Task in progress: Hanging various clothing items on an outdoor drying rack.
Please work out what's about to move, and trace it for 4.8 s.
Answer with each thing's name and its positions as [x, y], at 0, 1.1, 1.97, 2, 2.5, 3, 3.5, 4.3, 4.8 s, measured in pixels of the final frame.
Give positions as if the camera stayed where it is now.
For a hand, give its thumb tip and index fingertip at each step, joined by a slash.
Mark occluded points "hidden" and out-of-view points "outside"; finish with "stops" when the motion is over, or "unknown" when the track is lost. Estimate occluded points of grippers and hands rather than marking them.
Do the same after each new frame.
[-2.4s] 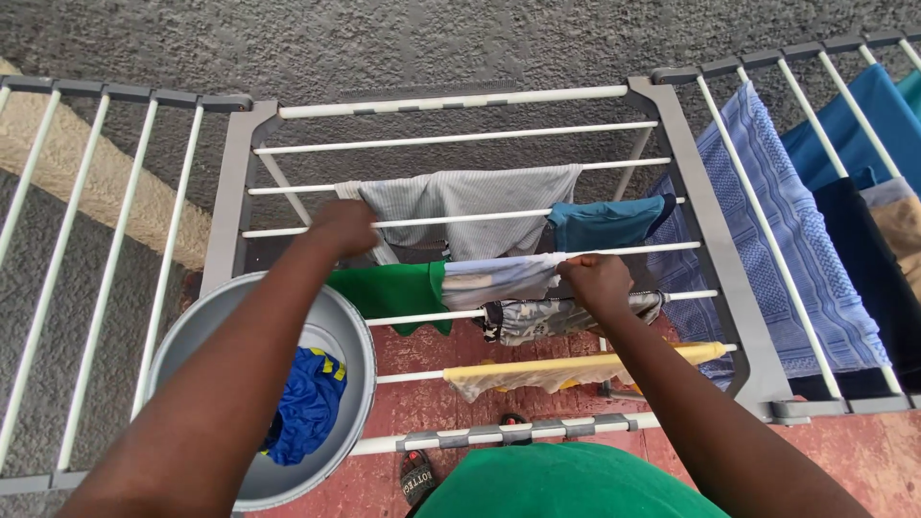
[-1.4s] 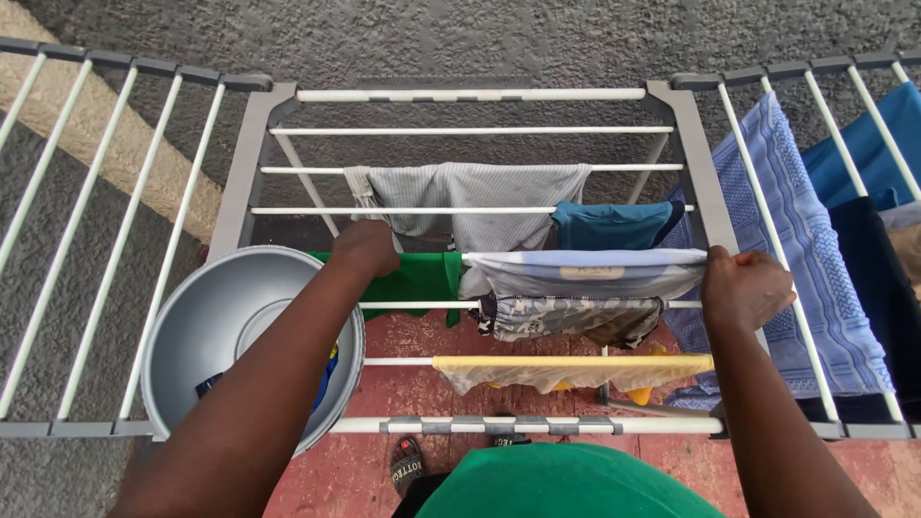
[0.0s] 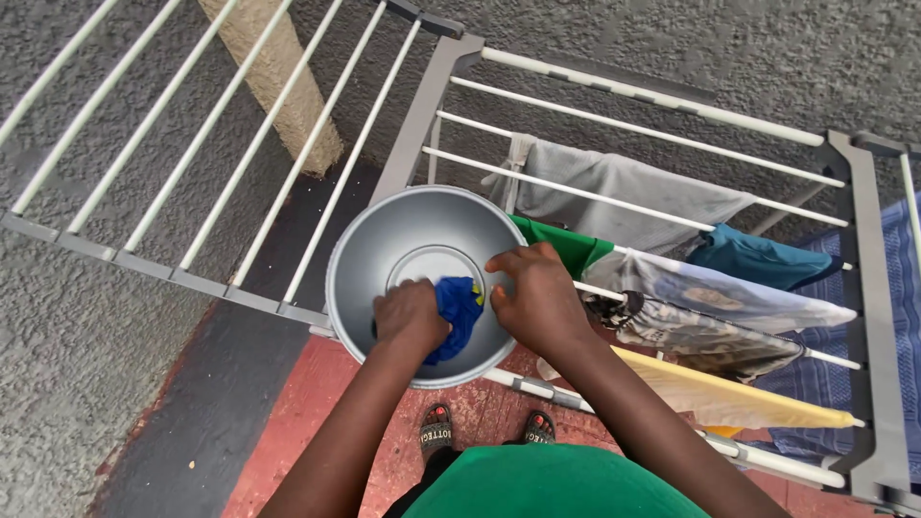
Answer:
blue boxer shorts with yellow stripes: [452, 314] [463, 252] outside outside outside outside outside outside outside
left hand: [443, 329]/[421, 294] [423, 284]/[415, 266] outside outside outside outside outside outside outside
right hand: [496, 292]/[489, 270] [508, 250]/[504, 211] outside/[814, 474] outside/[857, 498] outside outside outside outside outside

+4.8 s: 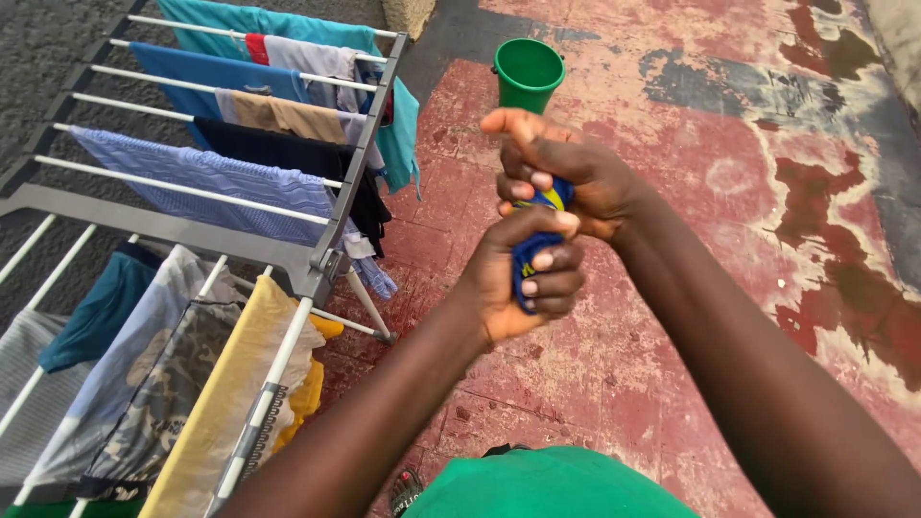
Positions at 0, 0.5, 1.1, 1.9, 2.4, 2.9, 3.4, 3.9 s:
blue boxer shorts with yellow stripes: [537, 237] [519, 229] [503, 220] [522, 278] [509, 280] [494, 250] [502, 250] [499, 277]
left hand: [543, 208]/[547, 229] [534, 255]/[505, 259] [516, 180]/[526, 232] [526, 207]/[555, 287] [560, 265]/[533, 278] [491, 265]/[482, 250] [513, 273]/[493, 246] [515, 252]/[513, 280]
right hand: [533, 129]/[489, 128] [517, 218]/[515, 218] [551, 265]/[545, 195] [553, 282]/[519, 181] [529, 236]/[534, 225] [505, 262]/[514, 259] [521, 288]/[518, 259] [492, 289]/[497, 240]

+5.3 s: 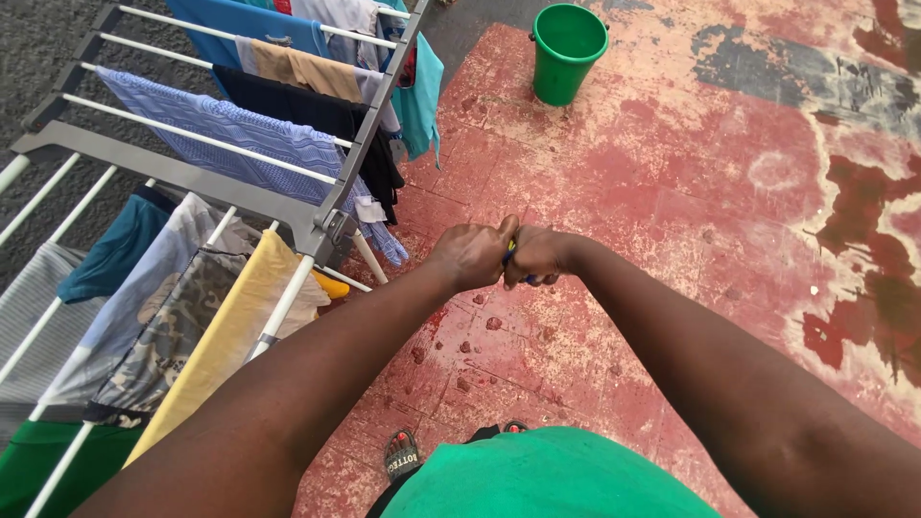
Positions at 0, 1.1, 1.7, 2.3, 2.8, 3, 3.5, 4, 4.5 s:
blue boxer shorts with yellow stripes: [511, 253] [486, 317] [384, 389] [256, 482] outside outside [191, 514] outside [229, 422]
left hand: [499, 263]/[505, 227] [413, 346]/[430, 342] [273, 402]/[261, 384] [164, 481]/[120, 450] outside outside outside/[144, 496] outside/[84, 488] outside
right hand: [510, 285]/[515, 279] [530, 301]/[515, 278] [475, 336]/[472, 312] [324, 443]/[353, 412] [244, 443]/[247, 385] [233, 453]/[242, 422] [172, 435]/[100, 473] [205, 359]/[148, 390] [313, 414]/[326, 379]

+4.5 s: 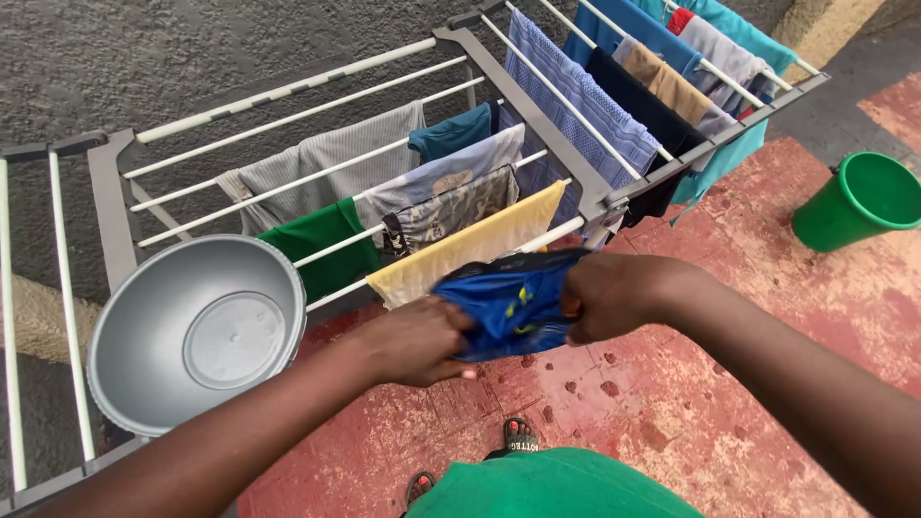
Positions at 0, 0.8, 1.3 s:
blue boxer shorts with yellow stripes: [511, 304] [557, 327] [551, 264]
left hand: [460, 380]/[437, 357] [489, 326]/[498, 308] [463, 264]/[426, 271]
right hand: [572, 338]/[588, 320] [622, 254]/[612, 239] [643, 239]/[625, 212]

